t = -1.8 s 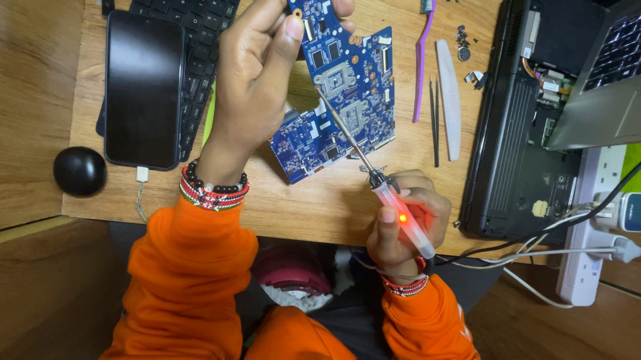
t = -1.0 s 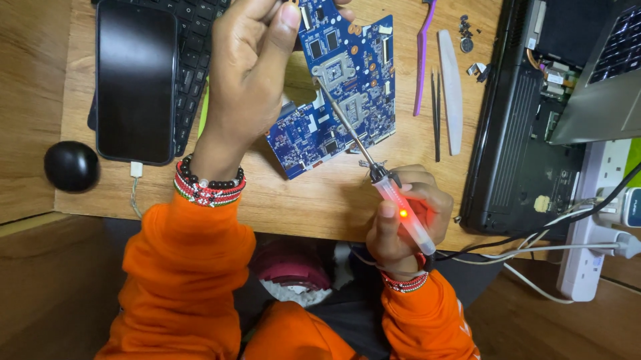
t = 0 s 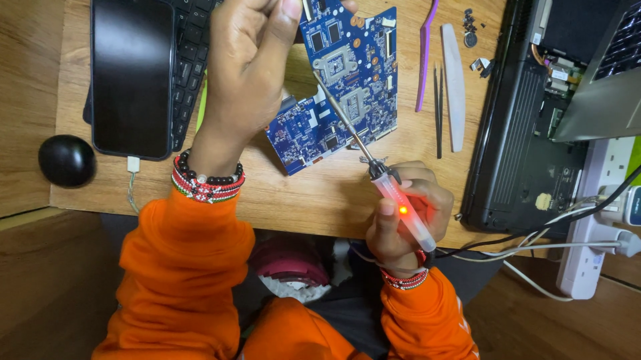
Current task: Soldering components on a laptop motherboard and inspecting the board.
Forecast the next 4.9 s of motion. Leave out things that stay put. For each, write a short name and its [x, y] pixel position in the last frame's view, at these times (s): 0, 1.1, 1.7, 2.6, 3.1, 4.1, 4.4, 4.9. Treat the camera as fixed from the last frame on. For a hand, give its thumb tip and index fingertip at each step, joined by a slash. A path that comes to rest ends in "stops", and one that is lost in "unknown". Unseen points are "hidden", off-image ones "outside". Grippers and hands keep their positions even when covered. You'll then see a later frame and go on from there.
left hand: outside/[323, 8] outside/[313, 15] outside/[317, 12] [293, 1]/[312, 9] outside/[328, 7] outside/[312, 22] outside/[325, 12] outside/[327, 12]

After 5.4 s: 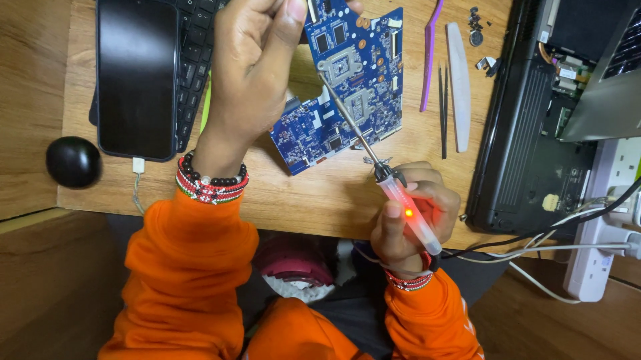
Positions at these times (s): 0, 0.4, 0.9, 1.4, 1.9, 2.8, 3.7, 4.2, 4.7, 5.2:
left hand: outside/[318, 22] [297, 3]/[317, 13] [297, 2]/[317, 16] [296, 1]/[313, 13] [295, 6]/[304, 19] [291, 11]/[288, 5] [298, 0]/[321, 8] outside/[318, 22] outside/[314, 17] [298, 1]/[318, 16]

